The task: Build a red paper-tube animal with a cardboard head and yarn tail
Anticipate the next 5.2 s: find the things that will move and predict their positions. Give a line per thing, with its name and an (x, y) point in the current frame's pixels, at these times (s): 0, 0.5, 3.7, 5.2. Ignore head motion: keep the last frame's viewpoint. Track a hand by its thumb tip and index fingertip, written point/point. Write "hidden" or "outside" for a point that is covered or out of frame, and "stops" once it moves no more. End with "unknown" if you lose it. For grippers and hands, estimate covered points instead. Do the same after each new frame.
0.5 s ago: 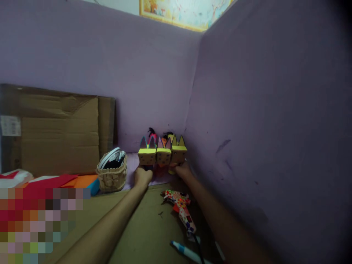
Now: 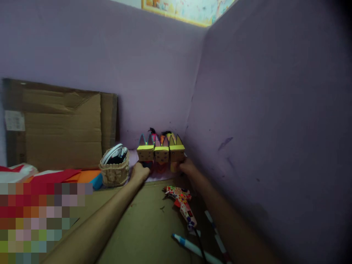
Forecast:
left hand: (149, 165)/(146, 166) (141, 178)/(141, 170) outside unknown

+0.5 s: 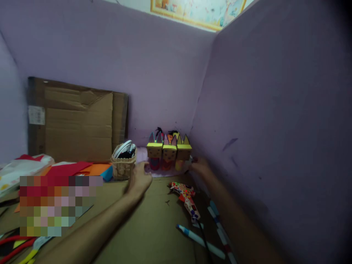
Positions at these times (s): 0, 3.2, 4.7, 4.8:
white and blue marker: (200, 241) (200, 241) hidden (85, 241)
white marker cap: hidden hidden (138, 259) outside
left hand: (147, 173)/(148, 165) outside unknown

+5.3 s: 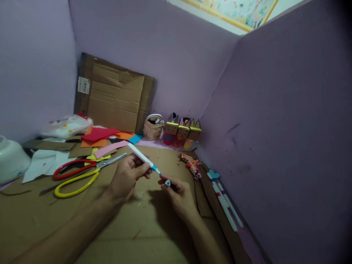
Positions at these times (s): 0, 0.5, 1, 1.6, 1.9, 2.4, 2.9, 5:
white and blue marker: (143, 158) (152, 168) (153, 172) (153, 184) (153, 187) (222, 173) hidden hidden
brown cardboard sheet with creases: (115, 99) (115, 99) (115, 99) (115, 99) (115, 99) (115, 99) (115, 99) (147, 91)
left hand: (152, 164)/(148, 158) (159, 176)/(157, 169) (163, 181)/(160, 175) (147, 162)/(145, 177) (147, 161)/(146, 176) (131, 150)/(135, 152) unknown
right hand: (162, 184)/(160, 177) (159, 189)/(152, 185) (160, 187)/(152, 191) (160, 194)/(156, 196) (154, 198)/(151, 199) (229, 182)/(229, 187) (195, 201)/(197, 202) (166, 99)/(170, 99)

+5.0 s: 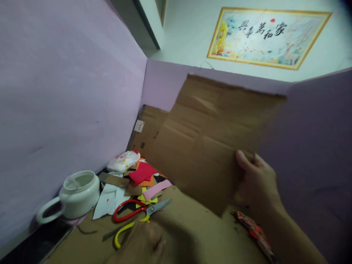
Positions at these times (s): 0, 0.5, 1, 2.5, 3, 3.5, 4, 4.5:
brown cardboard sheet with creases: (212, 143) (197, 193) (179, 257) (226, 169) outside outside outside outside
left hand: (163, 240)/(160, 246) (163, 200)/(162, 214) (147, 193)/(160, 202) (133, 189)/(142, 189) (146, 227)/(151, 208) (155, 227)/(152, 206) (141, 200)/(139, 198) (136, 226)/(142, 211)

